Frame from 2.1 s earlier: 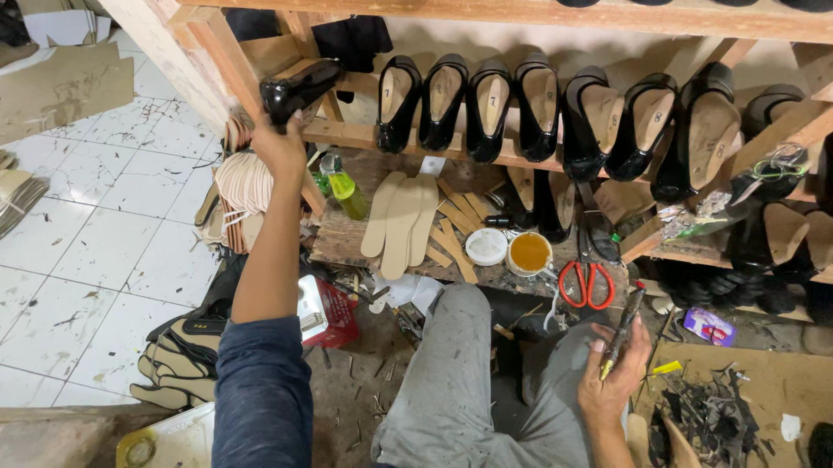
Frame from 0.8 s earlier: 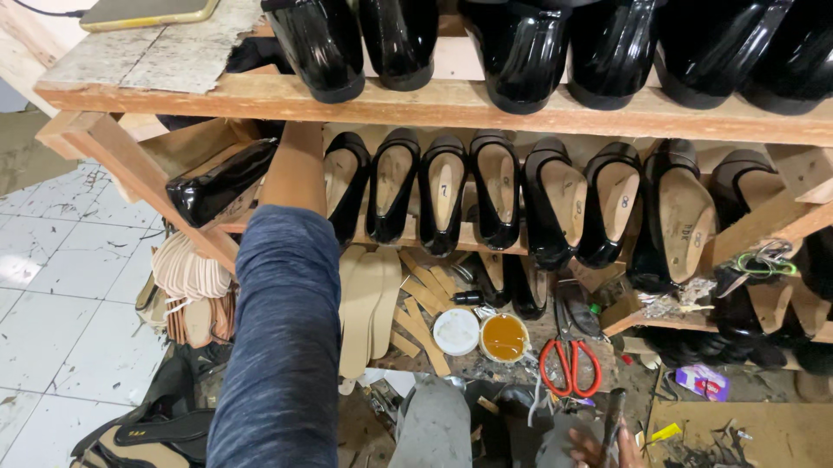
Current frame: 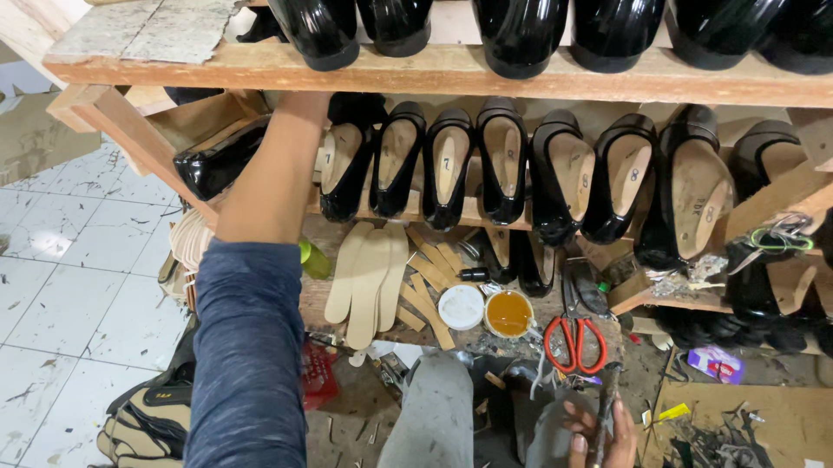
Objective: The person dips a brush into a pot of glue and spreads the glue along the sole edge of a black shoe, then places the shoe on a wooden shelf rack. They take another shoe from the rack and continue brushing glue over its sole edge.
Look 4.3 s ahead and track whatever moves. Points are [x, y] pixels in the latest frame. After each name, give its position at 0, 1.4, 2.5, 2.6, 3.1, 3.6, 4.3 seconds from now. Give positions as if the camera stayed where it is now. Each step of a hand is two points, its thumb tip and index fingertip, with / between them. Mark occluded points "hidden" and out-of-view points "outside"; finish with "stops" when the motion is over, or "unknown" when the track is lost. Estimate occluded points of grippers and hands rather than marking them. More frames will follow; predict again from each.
glue brush with yellow-tipped handle: [605, 413] [600, 422] [621, 426] [627, 425] [550, 407] [514, 410] [564, 439]
black fabric sheet: [354, 108] [374, 105] [334, 245] [321, 307] [418, 442] [429, 443] [357, 429]
left hand: [306, 7]/outside [349, 2]/outside [310, 316]/[316, 295] [293, 361]/[312, 343] [376, 435]/[379, 403] [401, 429]/[387, 373] [350, 438]/[359, 428]
right hand: [584, 430]/[623, 405] [578, 433]/[617, 404] [598, 429]/[640, 405] [602, 429]/[645, 404] [526, 413]/[569, 381] [482, 416]/[528, 380] [528, 439]/[597, 408]

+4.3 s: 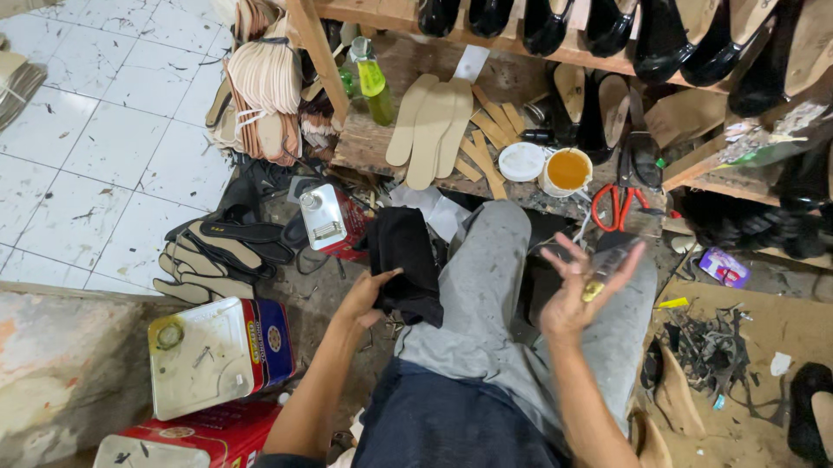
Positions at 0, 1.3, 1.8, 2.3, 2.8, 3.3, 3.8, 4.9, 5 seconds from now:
glossy black shoe on a last: [437, 16] [437, 16] [437, 16] [437, 16] outside [421, 72] [537, 271] [500, 240] [489, 253]
glue brush with yellow-tipped handle: [607, 269] hidden hidden hidden [671, 301] [696, 302] [703, 239] [646, 169] [638, 166]
left hand: [397, 271]/[405, 266] [401, 183]/[391, 173] [399, 181]/[391, 169] [407, 210]/[396, 195] outside [380, 94]/[401, 91] [462, 226]/[497, 244] [470, 214]/[515, 209] [469, 220]/[509, 221]

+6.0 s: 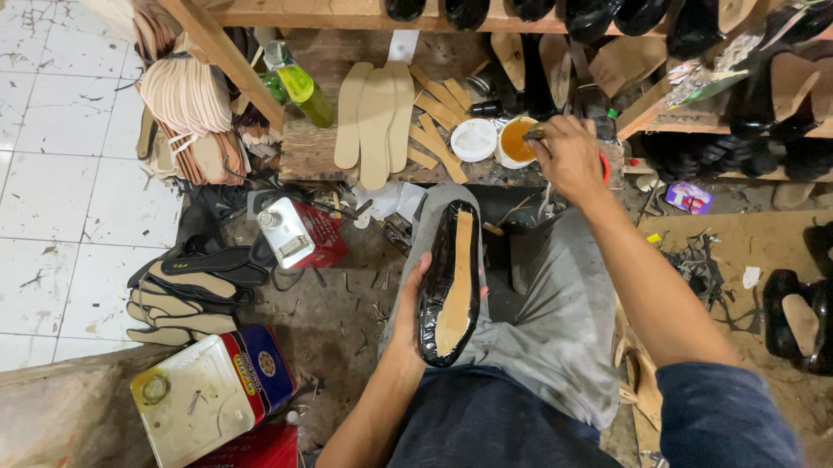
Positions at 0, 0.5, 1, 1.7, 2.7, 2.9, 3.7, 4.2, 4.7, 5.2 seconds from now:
glossy black shoe on a last: [450, 283] [449, 283] [453, 253] [489, 243] [482, 243] [476, 242] [464, 230] [469, 228] [463, 231] [458, 281]
glue brush with yellow-tipped handle: [536, 135] [548, 143] [579, 130] [625, 268] [614, 281] [604, 294] [577, 349] [557, 359] [534, 337] [538, 137]
left hand: [425, 254]/[464, 252] [425, 252]/[465, 251] [429, 226]/[465, 229] [466, 231]/[482, 191] [460, 233]/[480, 195] [450, 230]/[466, 193] [439, 224]/[464, 195] [442, 219]/[480, 198] [431, 213]/[486, 213] [435, 260]/[468, 253]
right hand: [530, 147]/[538, 140] [540, 155]/[550, 146] [559, 133]/[565, 135] [562, 224]/[580, 203] [548, 236]/[563, 218] [538, 248]/[555, 233] [528, 321]/[534, 270] [528, 325]/[519, 285] [518, 305]/[506, 272] [534, 154]/[544, 143]

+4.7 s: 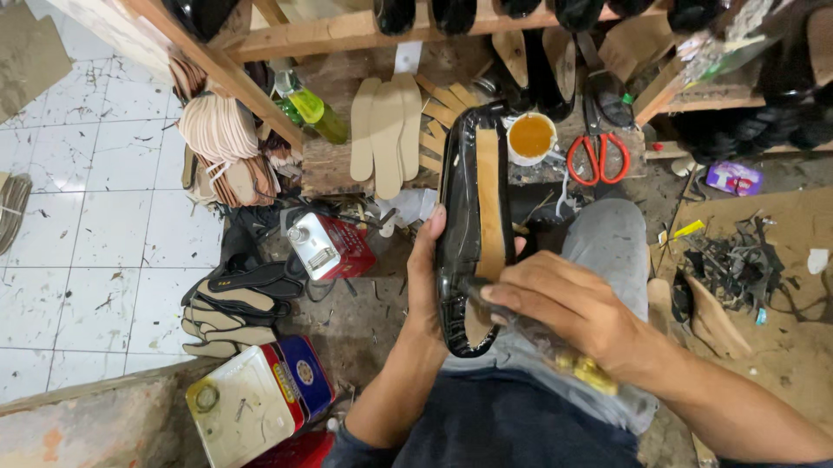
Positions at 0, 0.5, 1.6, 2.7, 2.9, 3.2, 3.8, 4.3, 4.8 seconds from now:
glossy black shoe on a last: [475, 231] [475, 279] [477, 200] [486, 204] [489, 203] [491, 205] [492, 207] stops
glue brush with yellow-tipped handle: [536, 333] [549, 130] [603, 259] [589, 305] [582, 334] [577, 345] [564, 360] [593, 215] [596, 199]
left hand: [432, 216]/[488, 211] [447, 262]/[481, 252] [451, 227]/[431, 167] [458, 224]/[445, 163] [455, 221]/[450, 163] [451, 214]/[450, 163] [452, 208]/[455, 163] [461, 214]/[459, 161] [467, 216]/[461, 162]
right hand: [520, 301]/[503, 269] [546, 148]/[556, 135] [535, 238]/[544, 213] [527, 263]/[533, 245] [516, 288]/[524, 258] [527, 305]/[522, 267] [524, 318]/[513, 284] [538, 253]/[536, 234] [541, 244]/[538, 229]

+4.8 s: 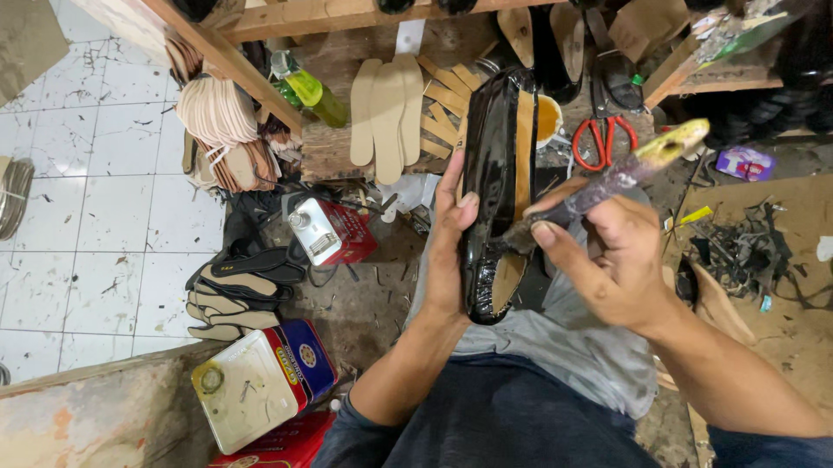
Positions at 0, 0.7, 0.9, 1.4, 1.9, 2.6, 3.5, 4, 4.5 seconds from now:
glossy black shoe on a last: [500, 195] [463, 253] [458, 248] [434, 224] [466, 218] [504, 194] [509, 205] [512, 206] [514, 210]
glue brush with yellow-tipped handle: [601, 187] [630, 81] [561, 109] [562, 105] [640, 139] [657, 266] [653, 320] [638, 328] [644, 300]
left hand: [468, 204]/[463, 148] [427, 239]/[446, 213] [420, 260]/[434, 216] [461, 258]/[397, 210] [504, 258]/[433, 208] [531, 246]/[478, 219] [534, 258]/[480, 215] [535, 259]/[481, 214] [539, 264]/[484, 214]
right hand: [544, 234]/[541, 218] [587, 110]/[597, 113] [554, 130]/[569, 120] [556, 126]/[566, 117] [580, 170]/[579, 158] [557, 248]/[565, 220] [549, 263]/[553, 247] [543, 276]/[550, 254] [541, 260]/[549, 243]

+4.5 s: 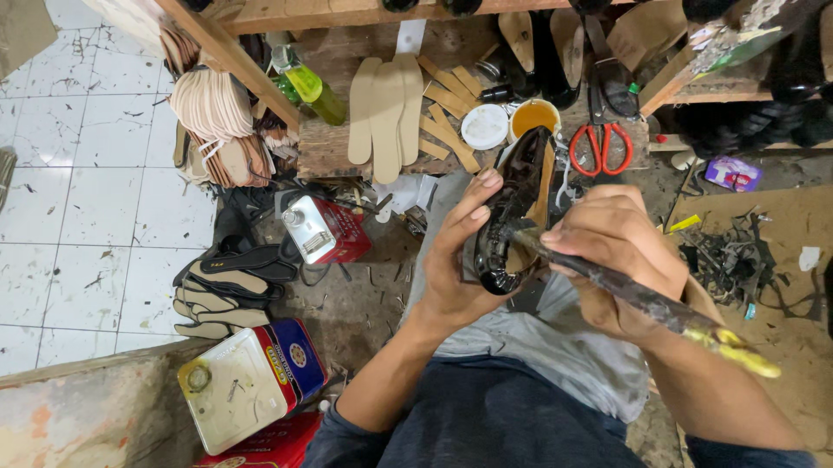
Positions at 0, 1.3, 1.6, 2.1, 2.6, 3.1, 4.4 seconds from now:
glossy black shoe on a last: [514, 211] [513, 234] [514, 234] [513, 243] [512, 243] [519, 264] [503, 282]
glue brush with yellow-tipped handle: [643, 302] [622, 329] [605, 348] [617, 340] [620, 346] [603, 323] [587, 341]
left hand: [536, 265]/[485, 214] [538, 292]/[491, 207] [534, 292]/[494, 208] [540, 302]/[498, 205] [539, 304]/[497, 205] [498, 280]/[479, 183] [461, 263]/[482, 178]
right hand: [541, 260]/[550, 244] [545, 272]/[543, 253] [540, 289]/[536, 268] [550, 289]/[541, 265] [545, 293]/[538, 269] [547, 266]/[549, 240] [539, 274]/[531, 251]

